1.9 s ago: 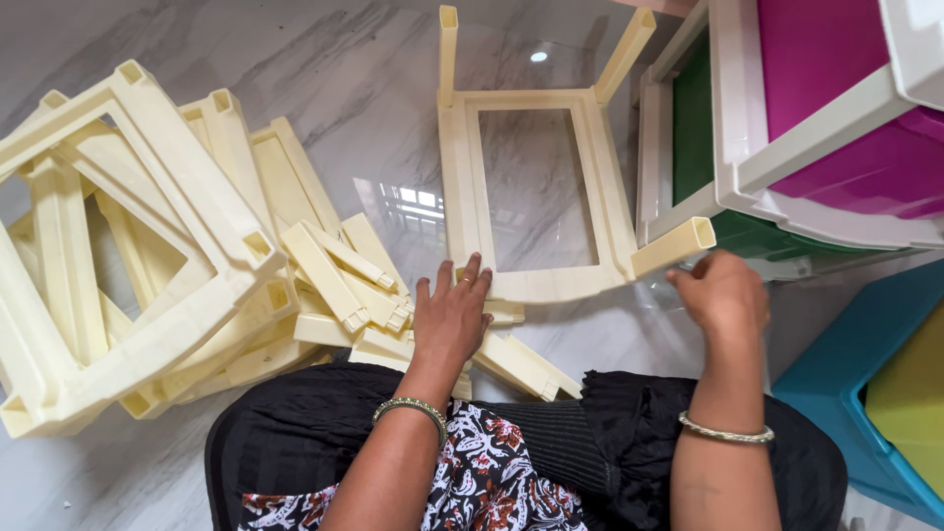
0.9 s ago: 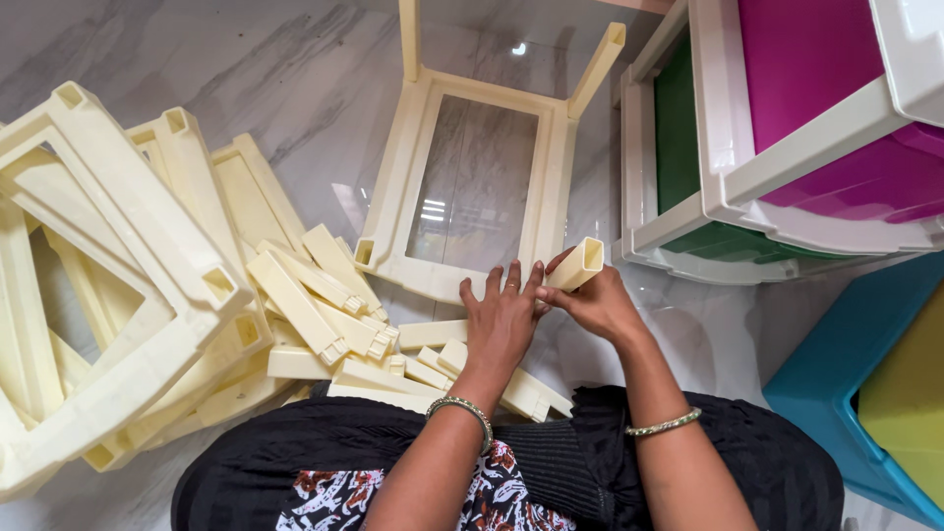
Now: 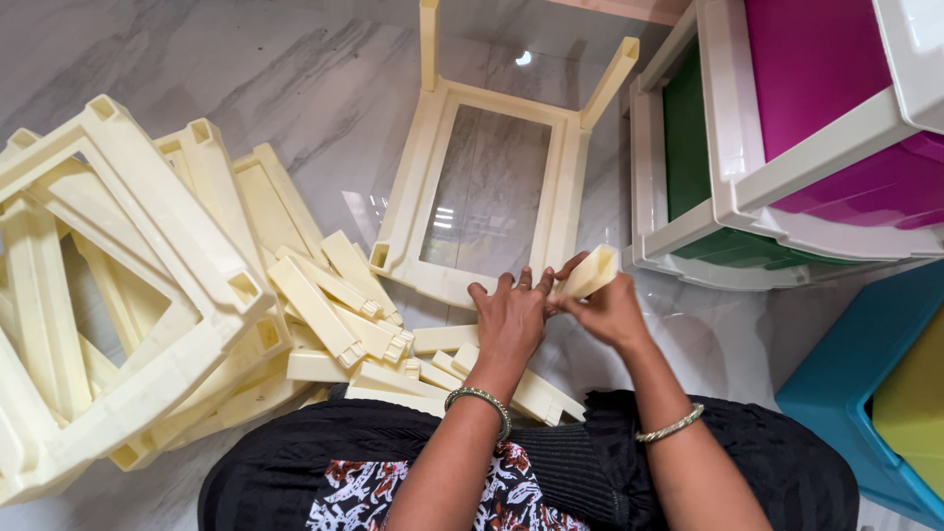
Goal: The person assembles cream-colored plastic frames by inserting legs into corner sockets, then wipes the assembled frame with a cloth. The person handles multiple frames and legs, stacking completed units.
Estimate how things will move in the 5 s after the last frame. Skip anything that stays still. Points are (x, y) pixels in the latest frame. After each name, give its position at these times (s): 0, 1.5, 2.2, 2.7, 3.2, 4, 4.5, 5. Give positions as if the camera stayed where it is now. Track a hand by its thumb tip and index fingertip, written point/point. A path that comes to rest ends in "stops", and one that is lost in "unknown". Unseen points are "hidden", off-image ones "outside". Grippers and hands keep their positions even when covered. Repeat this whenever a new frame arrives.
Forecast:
cream rectangular plastic frame: (487, 195) (488, 209) (487, 205) (507, 212) (517, 231) (514, 245) stops
cream plastic leg: (586, 276) (488, 377) (480, 409) stops
cream plastic leg: (429, 44) (429, 44) (429, 44) (429, 44) (429, 44) (381, 87) (391, 58) (336, 109)
left hand: (546, 302)/(548, 270) (455, 361)/(446, 335) (423, 299)/(400, 268) (412, 287)/(403, 271) (473, 290)/(437, 226) (454, 282)/(440, 237) stops
right hand: (551, 299)/(562, 277) (483, 395)/(478, 358) (504, 338)/(509, 321) (547, 319)/(530, 290) (504, 254)/(506, 230) (434, 115)/(433, 77) (415, 63)/(431, 45) (393, 170)/(392, 136)

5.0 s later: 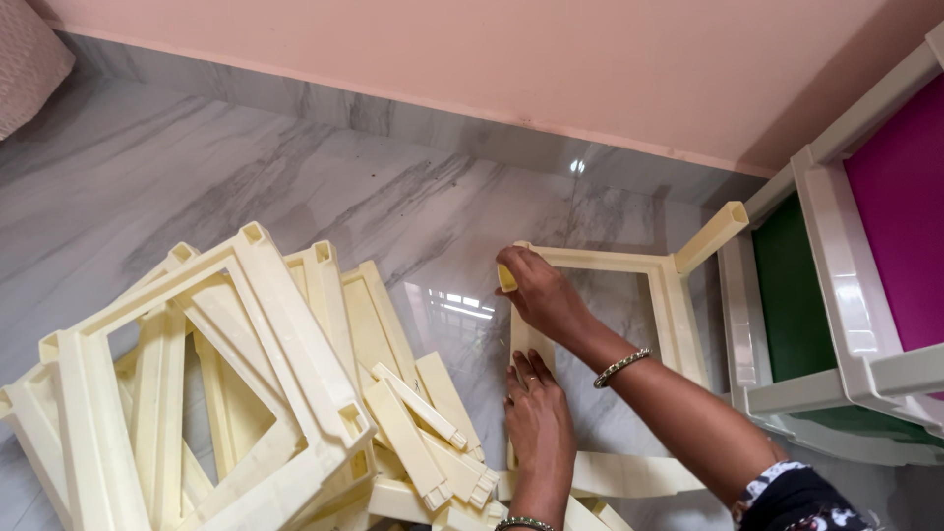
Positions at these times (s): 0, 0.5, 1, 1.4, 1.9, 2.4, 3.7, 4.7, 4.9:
cream plastic leg: (509, 276) (548, 326) (604, 527) outside outside outside hidden hidden hidden
left hand: (543, 399)/(527, 352) (549, 374)/(522, 321) (575, 392)/(557, 357) (492, 479)/(455, 409) (403, 493)/(381, 462) (394, 502)/(388, 495) (584, 482)/(608, 430) (610, 486)/(635, 440) (608, 486)/(638, 449)
right hand: (495, 289)/(499, 259) (536, 333)/(551, 296) (573, 408)/(572, 375) (505, 510)/(499, 468) (419, 502)/(431, 483) outside/(396, 499) (718, 230)/(722, 183) (710, 228)/(714, 196) (712, 215)/(712, 185)

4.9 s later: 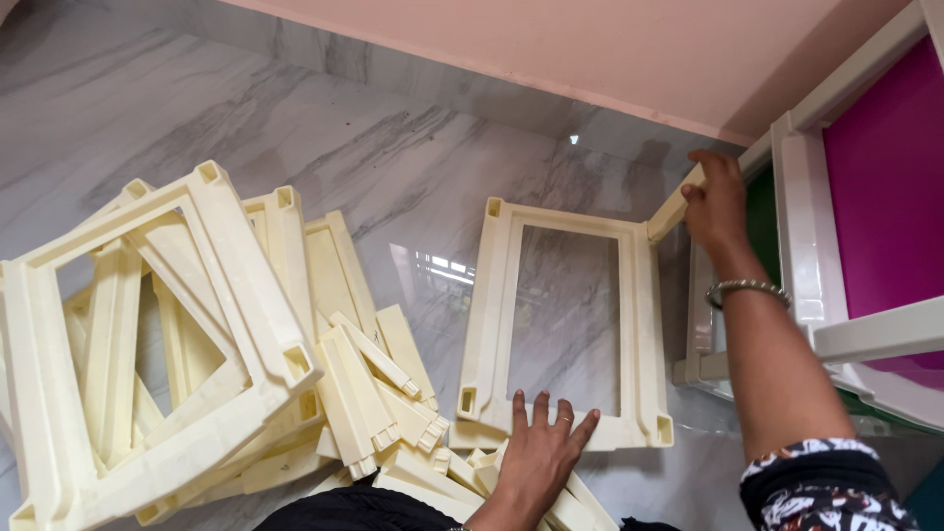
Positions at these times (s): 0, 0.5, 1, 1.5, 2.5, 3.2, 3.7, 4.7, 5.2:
cream rectangular plastic frame: (568, 323) (568, 316) (567, 321) (563, 327) (563, 327) (563, 327) (563, 327) (584, 316) (595, 313)
cream plastic leg: (676, 204) (674, 212) (653, 235) (582, 352) (334, 476) (355, 437) (422, 365) (442, 358) (442, 358)
left hand: (562, 442)/(594, 409) (559, 436)/(590, 402) (560, 432)/(595, 400) (548, 382)/(531, 326) (343, 454)/(343, 407) (415, 426)/(399, 391) (443, 409)/(446, 400) (489, 398)/(484, 364) (482, 418)/(475, 404)
right hand: (688, 186)/(690, 155) (684, 214)/(689, 183) (649, 245)/(657, 215) (612, 339)/(624, 306) (375, 454)/(395, 419) (441, 452)/(441, 424) (500, 447)/(502, 392) (494, 419)/(496, 355) (511, 408)/(483, 384)

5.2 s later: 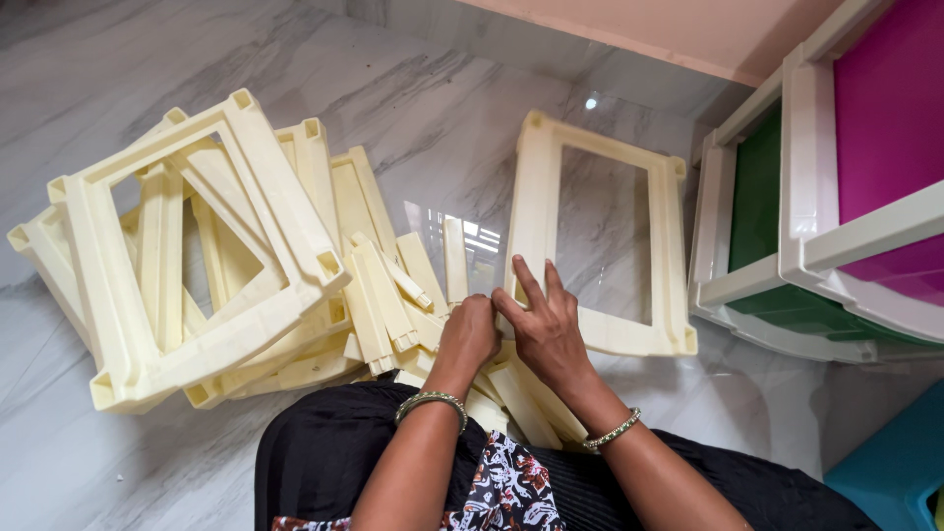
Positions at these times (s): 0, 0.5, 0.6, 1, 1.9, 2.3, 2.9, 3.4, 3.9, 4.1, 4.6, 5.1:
cream rectangular plastic frame: (602, 236) (592, 233) (592, 236) (588, 229) (540, 198) (532, 196) (551, 220) (539, 237) (591, 226) (578, 220) (538, 207) (533, 209)
left hand: (495, 331)/(489, 319) (496, 315)/(487, 252) (494, 316)/(498, 245) (477, 300)/(500, 239) (567, 302)/(567, 257) (558, 297)/(557, 253) (595, 337)/(561, 276) (504, 278)/(499, 276) (507, 233)/(482, 194) (522, 245)/(503, 196) (606, 320)/(583, 249) (600, 316)/(567, 269)
right hand: (523, 315)/(499, 292) (517, 322)/(493, 277) (514, 327)/(498, 275) (671, 296)/(690, 289) (574, 312)/(574, 282) (557, 327)/(556, 312) (664, 285)/(628, 278) (689, 301)/(679, 273) (685, 291)/(711, 282) (666, 297)/(682, 289) (578, 308)/(572, 301) (568, 338)/(568, 335)

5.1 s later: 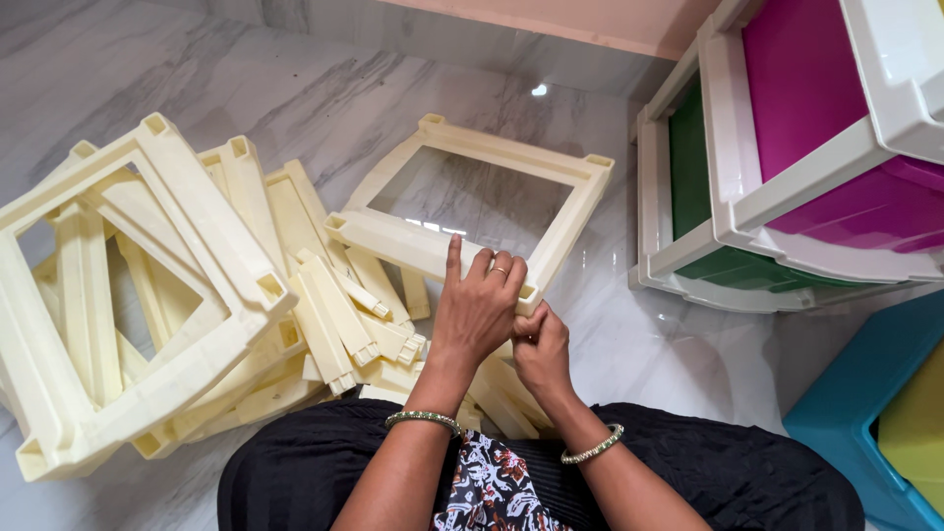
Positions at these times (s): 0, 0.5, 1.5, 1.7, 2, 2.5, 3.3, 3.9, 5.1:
cream rectangular plastic frame: (472, 207) (453, 208) (513, 235) (511, 213) (465, 211) (454, 211) (460, 209) (499, 207) (535, 185)
left hand: (547, 305)/(509, 263) (531, 309)/(510, 270) (441, 339)/(449, 295) (426, 298)/(439, 262) (548, 309)/(524, 255) (552, 300)/(551, 257) (559, 301)/(560, 257) (544, 309)/(563, 256) (484, 308)/(473, 276)
right hand: (524, 330)/(522, 327) (503, 324)/(498, 320) (607, 269)/(622, 249) (603, 271)/(613, 257) (549, 300)/(551, 275) (534, 308)/(545, 295) (501, 315)/(513, 300) (588, 273)/(570, 266) (544, 297)/(541, 301)

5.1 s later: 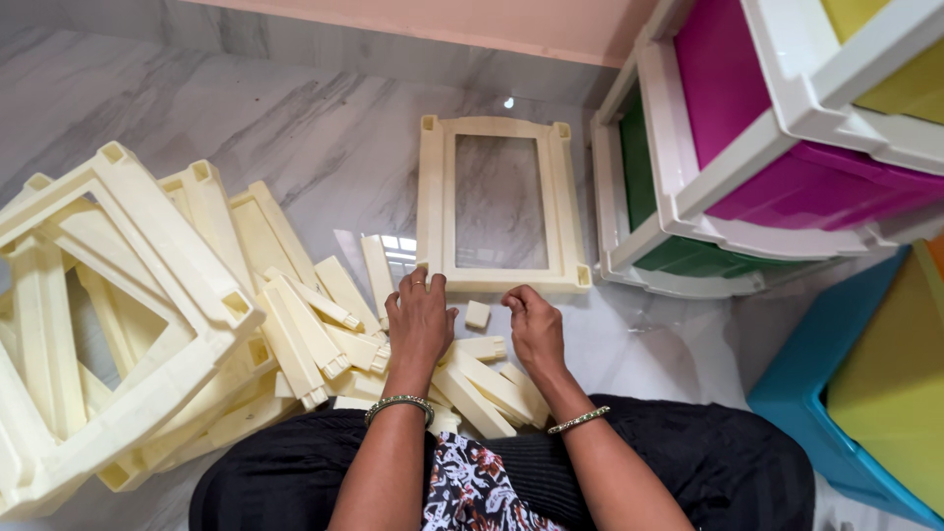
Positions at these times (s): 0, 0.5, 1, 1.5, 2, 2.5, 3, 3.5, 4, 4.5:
small cream plastic foot: (478, 314) (478, 314) (478, 314) (478, 314) (478, 314) (478, 314) hidden hidden hidden (513, 349)
black, white and red patterned cloth: hidden outside outside outside outside (595, 267) (538, 293) (556, 282) (513, 300) (531, 321)
left hand: (453, 313)/(439, 282) (588, 366)/(607, 326) outside outside outside (471, 319)/(465, 312) (484, 291)/(459, 276) (479, 307)/(470, 293) (516, 337)/(522, 315) (525, 364)/(508, 331)
right hand: (510, 297)/(508, 302) (592, 364)/(600, 347) outside outside outside/(934, 520) (591, 273)/(586, 248) (544, 275)/(537, 269) (563, 268)/(567, 250) (520, 329)/(513, 294) (555, 294)/(530, 295)

